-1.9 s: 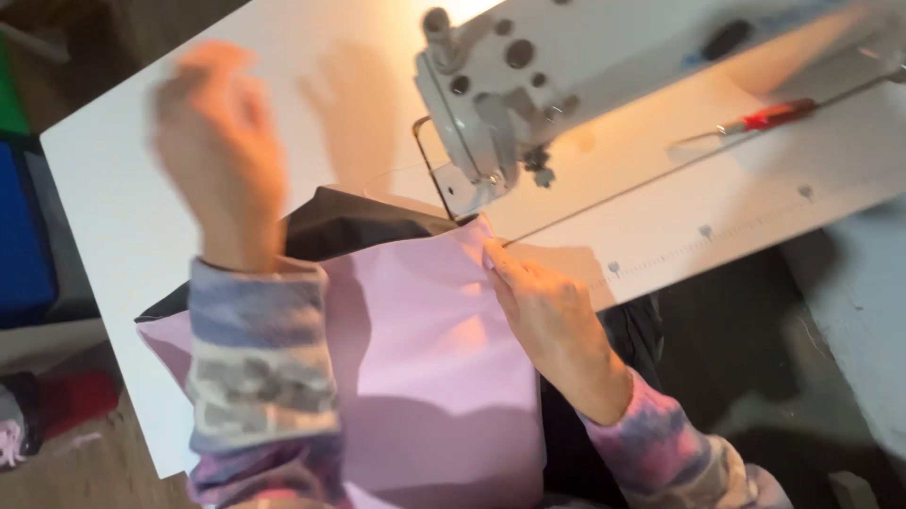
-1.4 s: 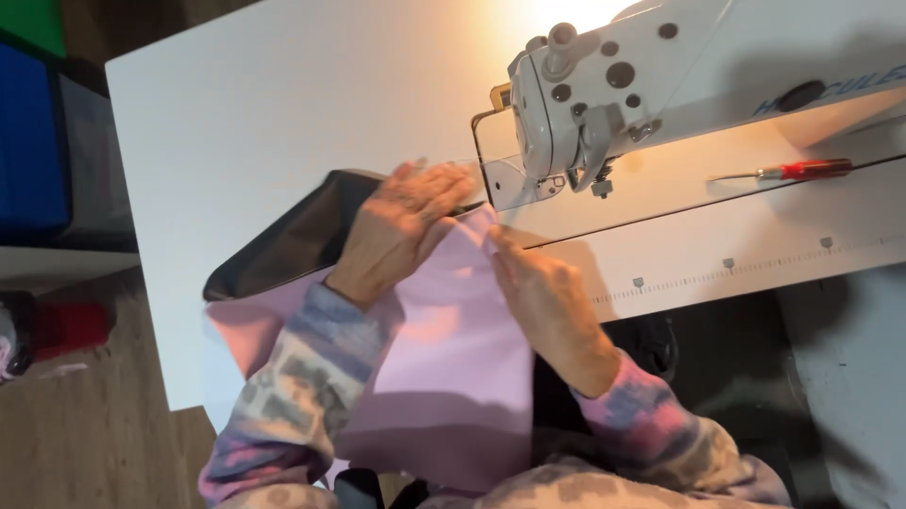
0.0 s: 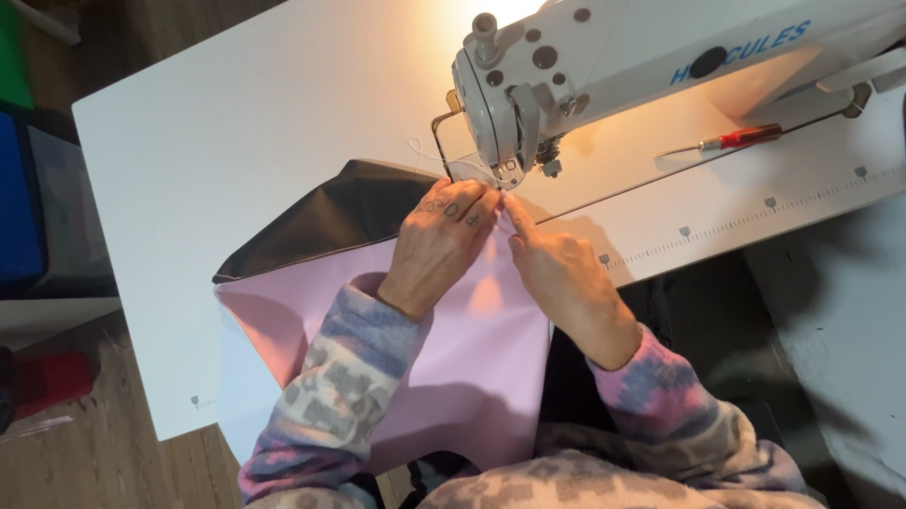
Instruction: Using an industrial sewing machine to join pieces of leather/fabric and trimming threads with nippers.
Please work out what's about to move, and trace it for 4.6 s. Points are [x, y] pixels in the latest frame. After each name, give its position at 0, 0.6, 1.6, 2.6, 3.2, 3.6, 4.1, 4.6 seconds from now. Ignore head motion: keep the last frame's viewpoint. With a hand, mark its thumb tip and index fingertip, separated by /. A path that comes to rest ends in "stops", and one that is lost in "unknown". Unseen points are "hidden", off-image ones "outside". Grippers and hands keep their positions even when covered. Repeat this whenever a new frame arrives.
pink and black leather bag piece: [389, 318] [396, 301] [390, 286] [356, 284] [372, 326] [370, 333] [362, 380] [374, 370]
left hand: [491, 215]/[493, 193] [491, 191]/[488, 172] [484, 188]/[493, 171] [485, 194]/[489, 180] [489, 228]/[503, 208] [521, 405]/[524, 363] [524, 500]/[532, 486] [515, 493]/[524, 479]
right hand: [511, 245]/[512, 191] [522, 216]/[509, 171] [518, 220]/[510, 176] [503, 263]/[512, 221] [528, 298]/[546, 296] [551, 353]/[546, 345] [539, 369]/[530, 342] [528, 362]/[502, 358]

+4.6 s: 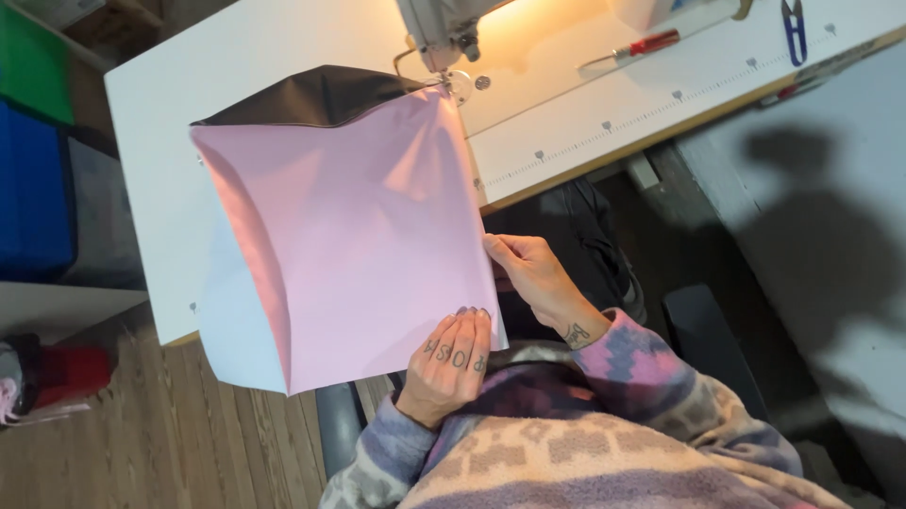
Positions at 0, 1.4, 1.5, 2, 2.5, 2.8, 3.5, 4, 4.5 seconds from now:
pink and black leather bag piece: [354, 226] [384, 197] [384, 196] [363, 215] [352, 238] [355, 246] [349, 231] stops
left hand: [476, 330]/[481, 311] [455, 146]/[474, 121] [455, 149]/[472, 124] [452, 155]/[468, 131] [452, 150]/[457, 122] [449, 143]/[452, 117] [445, 151]/[448, 115] [446, 143]/[446, 110] [447, 144]/[448, 113]
right hand: [493, 239]/[473, 246] [499, 238]/[506, 256] [498, 238]/[505, 255] [523, 156]/[495, 139] [520, 187]/[470, 177] [513, 186]/[468, 180] stops

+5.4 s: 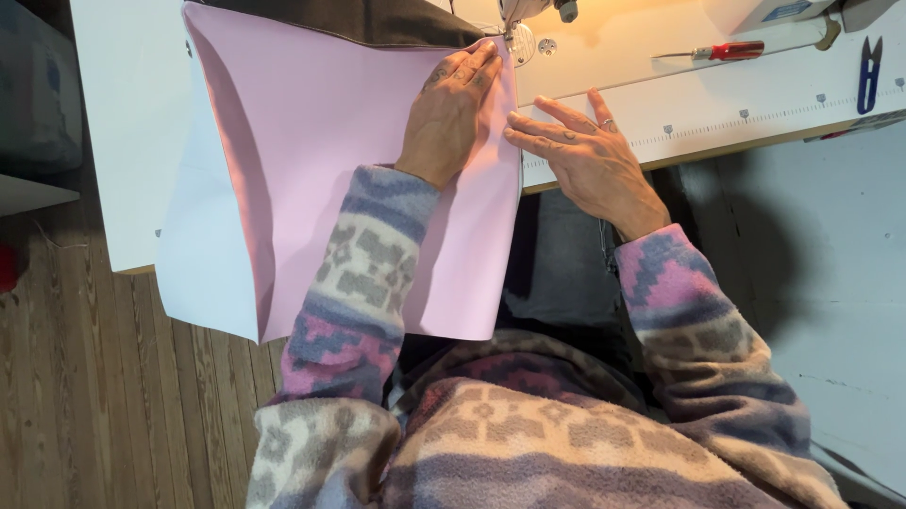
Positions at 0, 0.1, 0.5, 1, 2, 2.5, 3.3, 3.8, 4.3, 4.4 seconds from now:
pink and black leather bag piece: [351, 167] [351, 167] [353, 164] [353, 163] [354, 162] [357, 150] [378, 155] [384, 144] [393, 148] [391, 149]
left hand: [486, 96]/[494, 56] [485, 96]/[494, 54] [484, 95]/[495, 52] [486, 92]/[495, 52] [483, 89]/[493, 53] [485, 72]/[488, 42] [509, 224]/[513, 159] [504, 277]/[526, 235] [505, 259]/[512, 240] [507, 260]/[510, 242]
right hand: [544, 151]/[507, 137] [541, 150]/[507, 138] [541, 148]/[508, 135] [537, 149]/[508, 135] [540, 146]/[508, 133] [539, 145]/[507, 130] [571, 203]/[553, 183] [554, 220]/[558, 202] [521, 280]/[554, 224] [534, 271]/[557, 233]

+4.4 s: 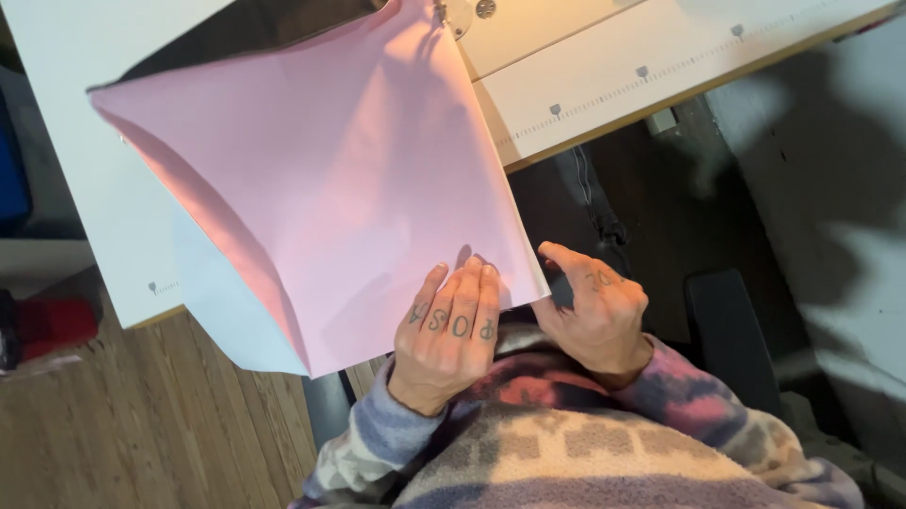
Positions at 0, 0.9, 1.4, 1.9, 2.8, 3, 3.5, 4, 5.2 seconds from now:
pink and black leather bag piece: [333, 184] [349, 201] [339, 197] [330, 188] [337, 180] [341, 178] [353, 145] [359, 149] [362, 142]
left hand: [486, 283]/[486, 264] [525, 296]/[526, 269] [442, 156]/[451, 135] [462, 92]/[477, 53] [447, 89]/[460, 58] [443, 87]/[459, 60] [446, 90]/[461, 57] [456, 86]/[477, 48] [431, 90]/[482, 59]
right hand: [528, 278]/[545, 236] [553, 255]/[568, 248] [524, 266]/[529, 284] [506, 297]/[518, 311] [535, 293]/[560, 312] [560, 298]/[562, 261] [517, 123]/[532, 95] [499, 135]/[511, 117] [511, 143]/[512, 120]

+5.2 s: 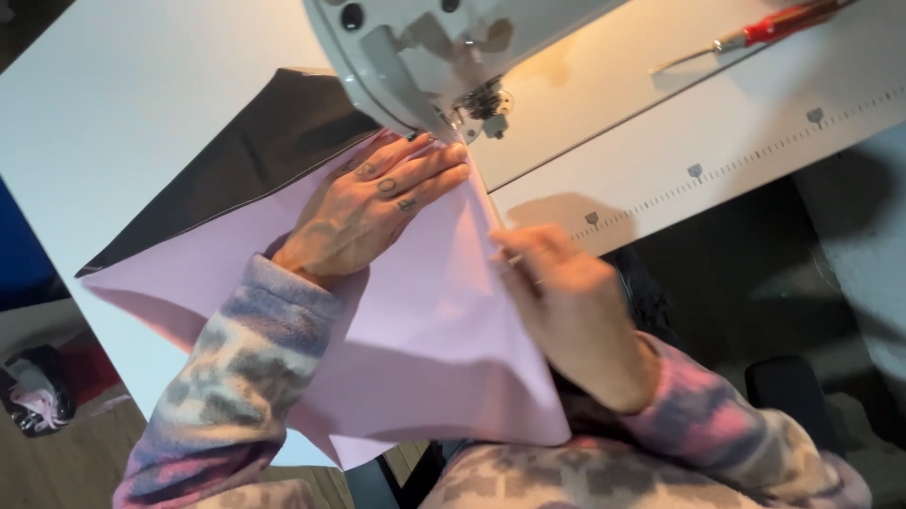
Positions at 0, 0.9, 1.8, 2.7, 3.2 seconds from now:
pink and black leather bag piece: [340, 276] [333, 282] [323, 300] [324, 301] [319, 282]
left hand: [411, 193]/[461, 166] [394, 208]/[473, 185] [409, 200]/[421, 157] [407, 199]/[422, 151] [398, 179]/[410, 135]
right hand: [499, 261]/[498, 238] [526, 223]/[520, 203] [524, 249]/[464, 233] [525, 249]/[466, 234] [520, 238]/[459, 225]

